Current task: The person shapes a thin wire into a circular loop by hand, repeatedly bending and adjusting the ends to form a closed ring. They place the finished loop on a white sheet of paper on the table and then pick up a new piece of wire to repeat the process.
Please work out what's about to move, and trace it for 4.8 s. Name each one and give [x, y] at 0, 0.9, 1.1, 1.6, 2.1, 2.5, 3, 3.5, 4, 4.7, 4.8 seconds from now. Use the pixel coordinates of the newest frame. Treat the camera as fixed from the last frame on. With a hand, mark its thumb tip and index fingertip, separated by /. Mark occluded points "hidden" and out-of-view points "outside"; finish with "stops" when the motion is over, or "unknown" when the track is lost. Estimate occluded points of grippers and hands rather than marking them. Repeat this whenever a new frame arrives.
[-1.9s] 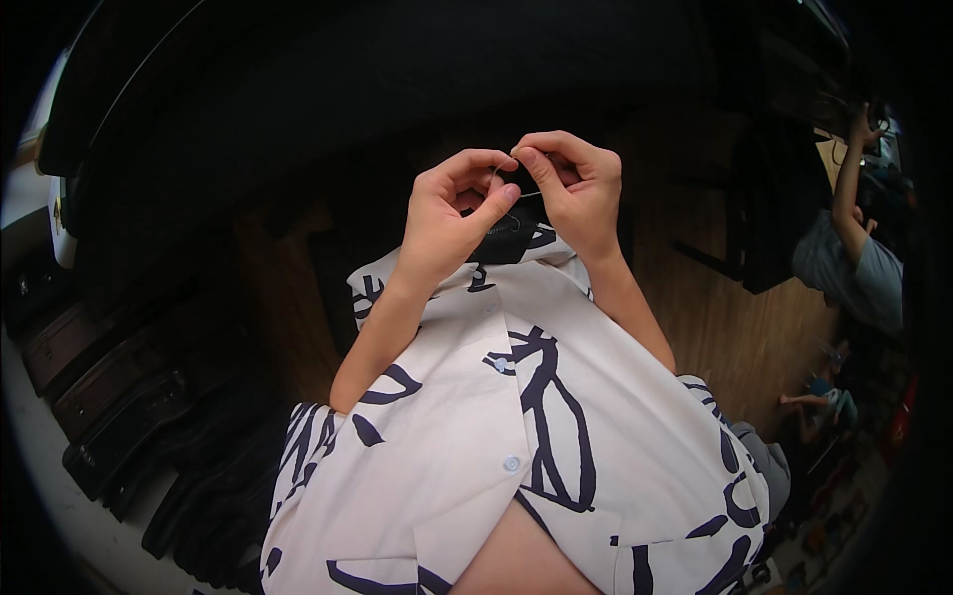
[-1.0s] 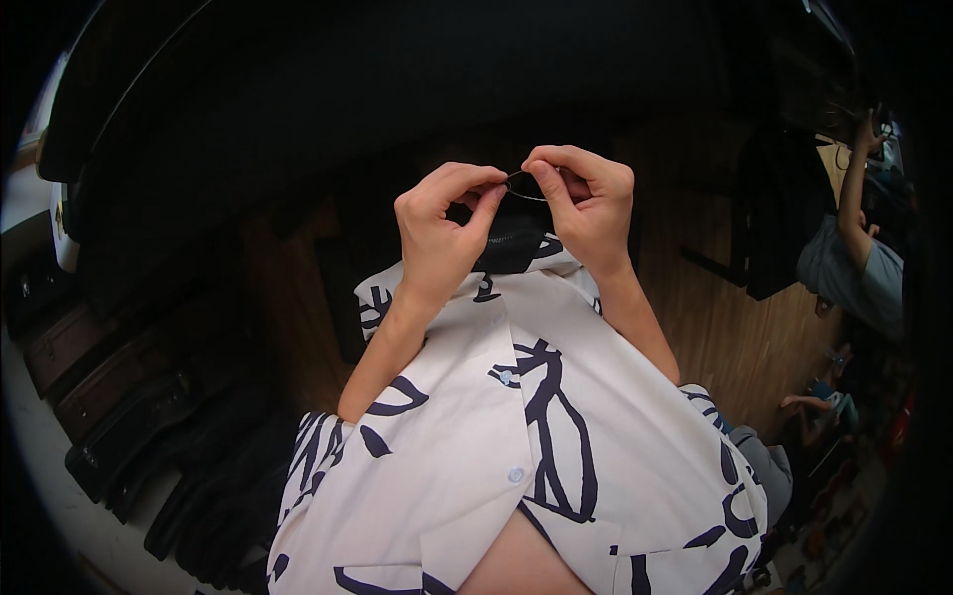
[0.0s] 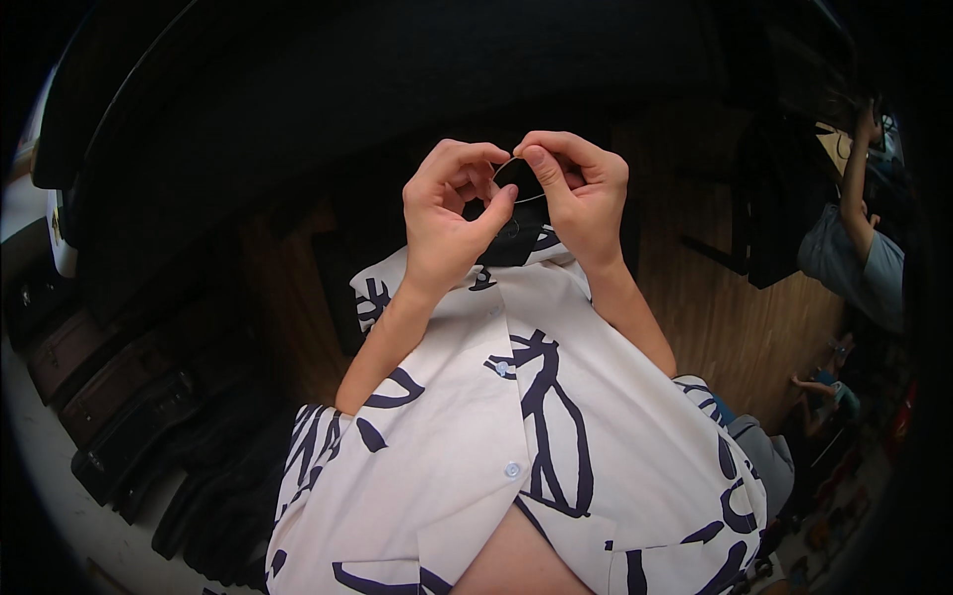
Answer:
thin metal wire loop: [521, 178] [486, 184] [491, 182] [509, 177] [514, 181] [520, 182] [519, 175] [519, 173] [505, 173] [516, 174] [519, 175]
left hand: [512, 189]/[508, 163] [483, 176]/[468, 150] [483, 179]/[473, 148] [489, 186]/[490, 170] [490, 181]/[490, 169] [504, 198]/[506, 171] [493, 189]/[496, 168] [486, 184]/[488, 168] [489, 183]/[488, 171] [503, 196]/[502, 185] [505, 198]/[503, 185]
right hand: [524, 150]/[519, 147] [480, 185]/[476, 178] [478, 189]/[474, 183] [517, 159]/[515, 157] [530, 151]/[517, 152] [521, 155]/[515, 152] [524, 154]/[520, 149] [547, 137]/[528, 137] [532, 141]/[513, 142] [531, 146]/[520, 145] [528, 150]/[520, 147]

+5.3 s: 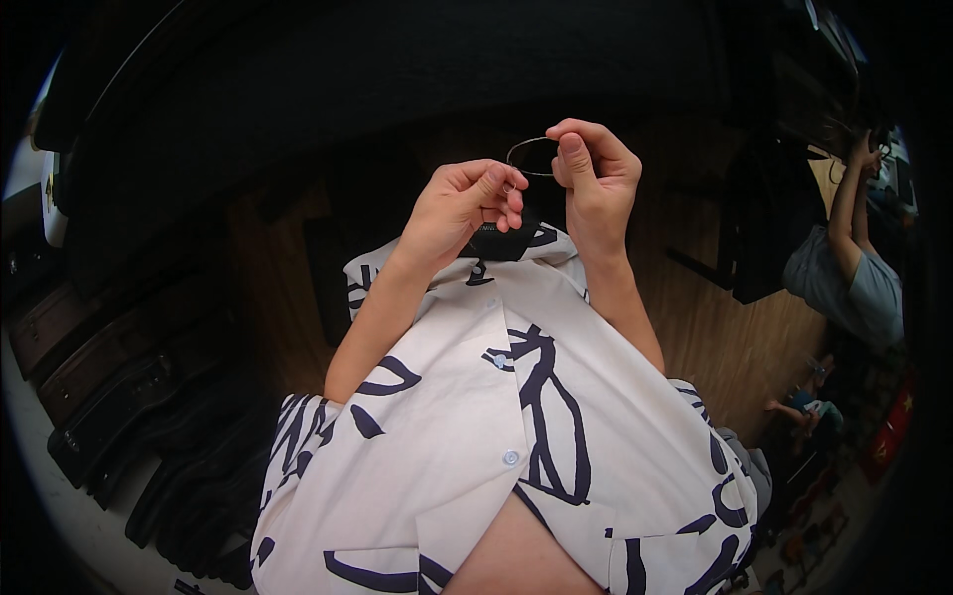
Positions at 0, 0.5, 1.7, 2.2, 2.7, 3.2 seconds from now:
thin metal wire loop: [535, 156] [535, 157] [536, 210] [536, 210] [536, 200] [551, 149]
left hand: [503, 164]/[525, 185] [483, 158]/[502, 176] [515, 237]/[516, 240] [508, 222]/[510, 215] [520, 197]/[523, 200] [514, 154]/[515, 156]
right hand: [563, 136]/[549, 132] [564, 138]/[551, 136] [555, 172]/[560, 207] [556, 167]/[559, 202] [558, 151]/[555, 184] [575, 117]/[562, 120]

